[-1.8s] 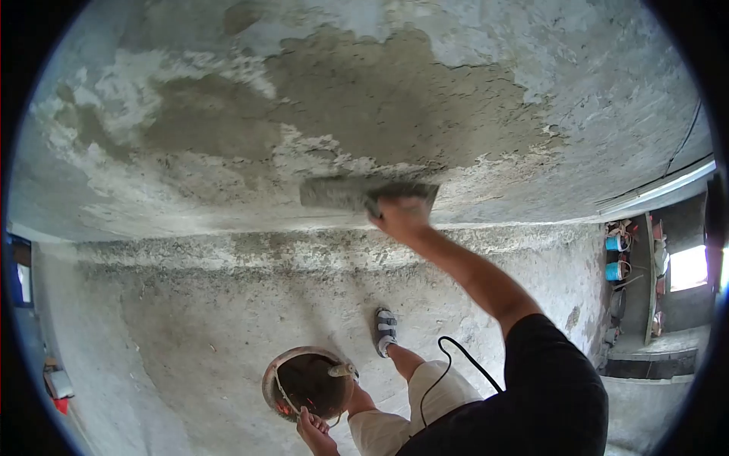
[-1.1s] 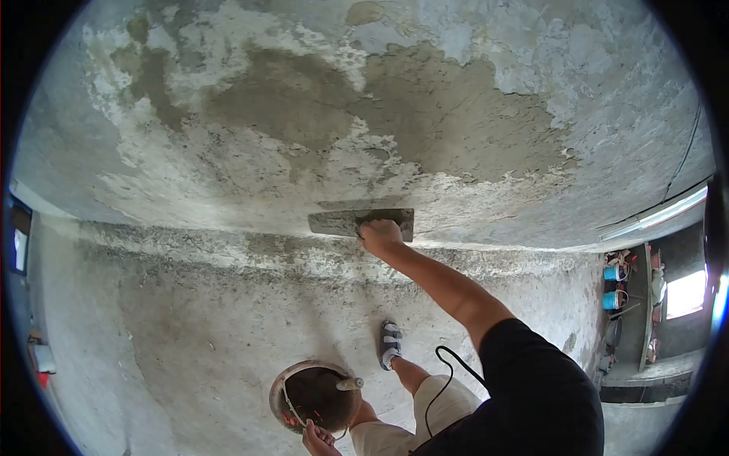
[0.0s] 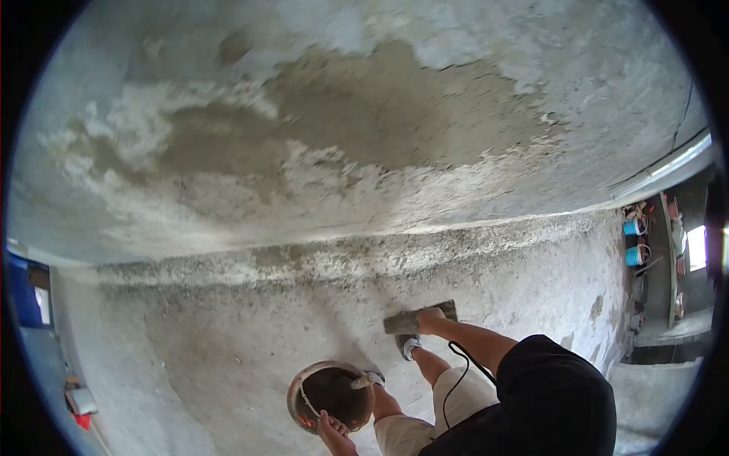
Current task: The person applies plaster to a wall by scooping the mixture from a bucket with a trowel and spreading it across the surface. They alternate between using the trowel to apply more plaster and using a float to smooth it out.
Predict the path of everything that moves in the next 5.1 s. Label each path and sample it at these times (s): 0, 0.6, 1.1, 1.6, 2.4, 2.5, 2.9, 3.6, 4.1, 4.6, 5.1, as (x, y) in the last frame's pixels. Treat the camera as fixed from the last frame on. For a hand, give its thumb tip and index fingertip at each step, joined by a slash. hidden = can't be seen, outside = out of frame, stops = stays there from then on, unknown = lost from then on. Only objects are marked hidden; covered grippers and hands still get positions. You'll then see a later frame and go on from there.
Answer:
rectangular plastering float: (417, 318) (414, 288) stops
orange plaster bucket: (330, 398) (393, 355) (408, 427) outside outside (575, 451) (582, 442) (577, 452) outside outside outside
pointed trowel: (360, 383) (426, 346) (457, 421) outside (533, 417) (542, 414) (568, 420) (526, 447) (553, 431) (570, 427) (580, 425)
left hand: (319, 413)/(328, 425) (368, 372)/(371, 383) (405, 419)/(402, 417) outside (596, 438)/(586, 439) (598, 430)/(588, 432) (595, 429)/(593, 423) (592, 437)/(588, 432) (584, 455)/(576, 448) outside/(592, 450) outside/(593, 449)
right hand: (417, 331)/(423, 324) (452, 307)/(451, 297) (498, 385)/(497, 387) (488, 453)/(490, 443) (545, 415)/(544, 412) (552, 417)/(552, 410) (580, 416)/(574, 415) (541, 441)/(539, 438) (572, 438)/(562, 440) (586, 437)/(574, 438) (589, 442)/(577, 439)

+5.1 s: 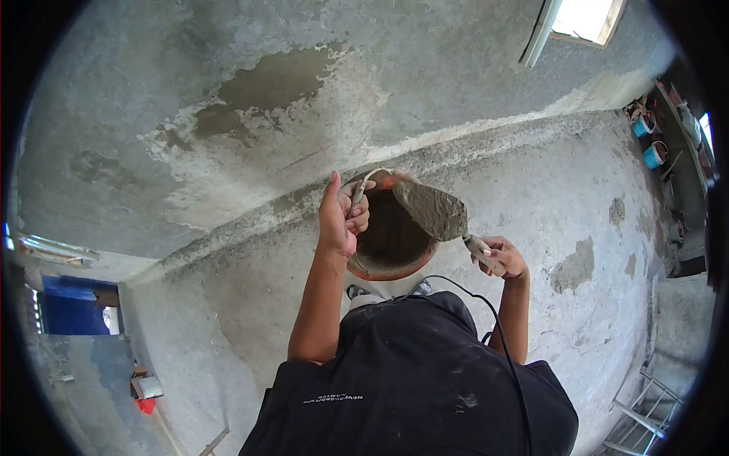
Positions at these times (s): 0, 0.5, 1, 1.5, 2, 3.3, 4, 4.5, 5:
orange plaster bucket: (385, 226) (337, 216) (256, 200) (229, 191) (223, 179) (231, 171) stops
pointed trowel: (440, 215) (390, 175) (327, 106) (314, 73) (304, 63) (297, 66) (306, 66) (314, 80) (320, 64)
left hand: (331, 173)/(374, 186) (289, 172)/(320, 180) (220, 176)/(242, 181) (197, 180)/(208, 185) (190, 164)/(200, 172) (203, 152)/(210, 161) stops
right hand: (486, 252)/(474, 254) (430, 222)/(419, 224) (338, 155)/(336, 151) (301, 108)/(316, 102) (281, 97)/(300, 86) (268, 98)/(289, 90) (275, 99)/(294, 89) (288, 107)/(308, 99) (292, 91)/(313, 86)

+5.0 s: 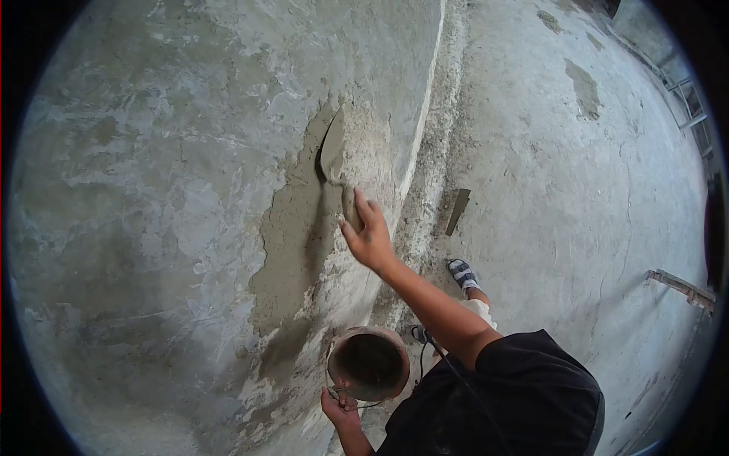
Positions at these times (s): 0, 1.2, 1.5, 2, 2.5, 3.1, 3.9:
orange plaster bucket: (369, 364) (372, 370) (371, 368) (381, 358) (402, 355) (417, 429) outside
pointed trowel: (335, 157) (341, 151) (337, 193) (329, 190) (338, 165) (471, 287) (501, 449)
left hand: (321, 389)/(340, 385) (323, 390)/(344, 387) (324, 386)/(342, 385) (333, 382)/(353, 380) (345, 390)/(367, 380) (386, 451)/(383, 433) outside
right hand: (346, 225)/(362, 190) (354, 220)/(370, 183) (359, 262)/(368, 226) (358, 261)/(365, 220) (359, 239)/(365, 201) (524, 325)/(507, 303) (518, 440)/(516, 436)

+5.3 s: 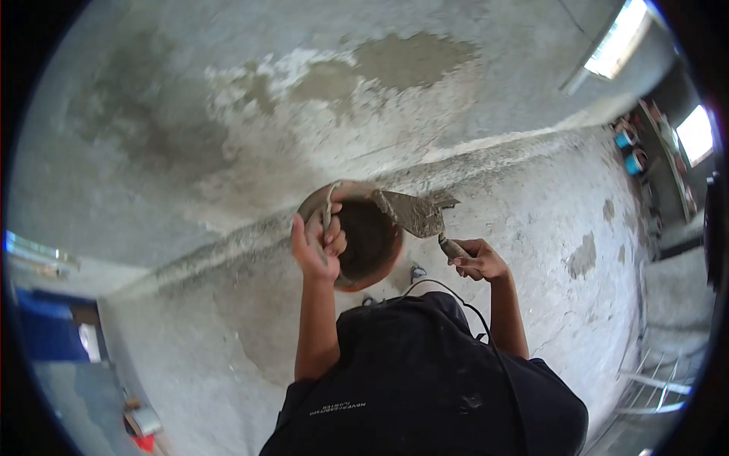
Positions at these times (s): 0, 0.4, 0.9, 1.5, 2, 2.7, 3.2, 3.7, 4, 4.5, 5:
orange plaster bucket: (352, 236) (360, 214) (370, 149) (341, 146) (341, 139) (342, 148) (341, 147) (348, 148) (353, 148) (360, 148) (358, 136)
pointed trowel: (419, 217) (462, 151) (485, 94) (453, 84) (428, 85) (435, 80) (431, 90) (435, 92) (427, 89) (437, 82) (482, 181)
left hand: (291, 214)/(339, 209) (299, 176)/(347, 188) (300, 124)/(335, 137) (287, 113)/(309, 127) (284, 104)/(305, 118) (286, 110)/(307, 125) (286, 111)/(306, 126) (295, 111)/(315, 127) unknown
right hand: (453, 262)/(445, 249) (476, 210)/(467, 203) (471, 128)/(478, 122) (432, 100)/(448, 100) (408, 104)/(427, 102) (416, 99)/(433, 98) (413, 108)/(427, 105) (417, 112)/(431, 108) (412, 110)/(424, 105) (418, 100)/(433, 96) (469, 194)/(481, 197)

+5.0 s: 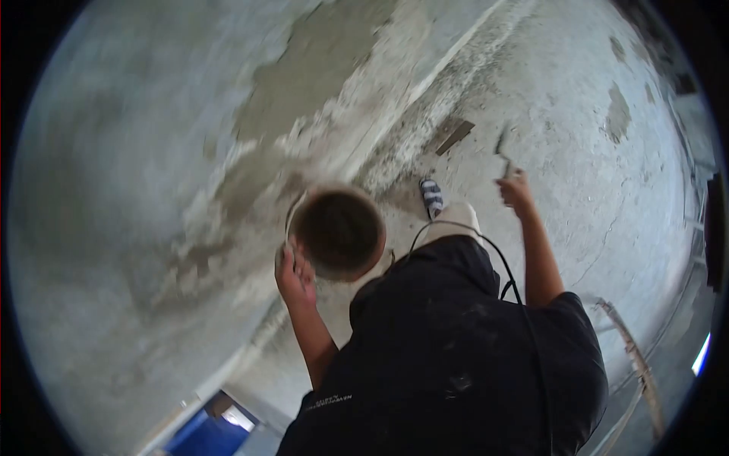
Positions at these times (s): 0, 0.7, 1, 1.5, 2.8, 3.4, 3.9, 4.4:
orange plaster bucket: (336, 233) (307, 334) (308, 341) (325, 336) (312, 333) (297, 332) (320, 301) (348, 202)
pointed trowel: (503, 150) (334, 318) (348, 276) (357, 298) (343, 302) (352, 284) (395, 211) (409, 81)
left hand: (285, 250)/(292, 238) (274, 336)/(281, 315) (282, 337)/(290, 318) (302, 323)/(314, 305) (279, 320)/(294, 304) (236, 337)/(272, 304) (251, 293)/(293, 265) (277, 217)/(311, 207)
right hand: (496, 181)/(509, 169) (374, 315)/(360, 303) (367, 284)/(363, 275) (387, 290)/(384, 283) (371, 298)/(360, 286) (414, 312)/(402, 287) (443, 278)/(432, 247) (431, 148)/(428, 130)

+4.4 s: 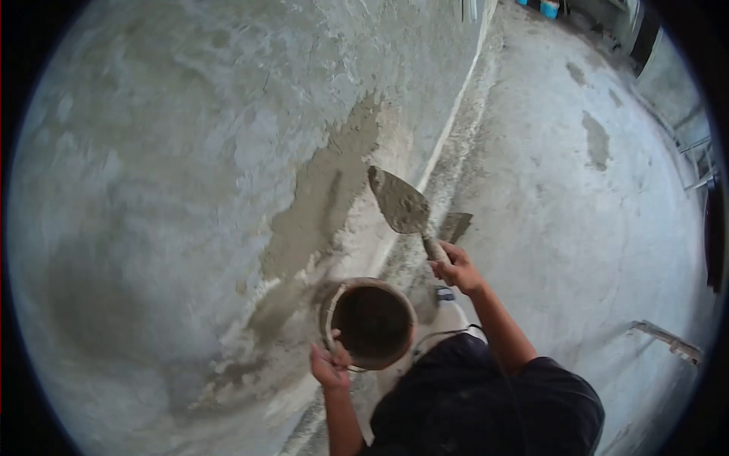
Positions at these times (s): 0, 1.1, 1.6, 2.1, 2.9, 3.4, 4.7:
orange plaster bucket: (369, 324) (361, 316) (366, 318) (369, 317) (372, 317) (373, 317) (387, 319)
pointed trowel: (403, 207) (369, 199) (357, 211) (393, 153) (367, 143) (378, 151) (353, 142)
left hand: (308, 343)/(337, 332) (315, 329)/(337, 332) (320, 328)/(343, 331) (321, 332)/(343, 336) (323, 332)/(346, 337) (325, 331)/(347, 333) (340, 329)/(365, 334)
right hand: (432, 264)/(427, 248) (373, 257)/(384, 230) (367, 266)/(380, 238) (393, 211)/(410, 185) (372, 209)/(386, 177) (382, 215)/(398, 182) (358, 217)/(370, 182)

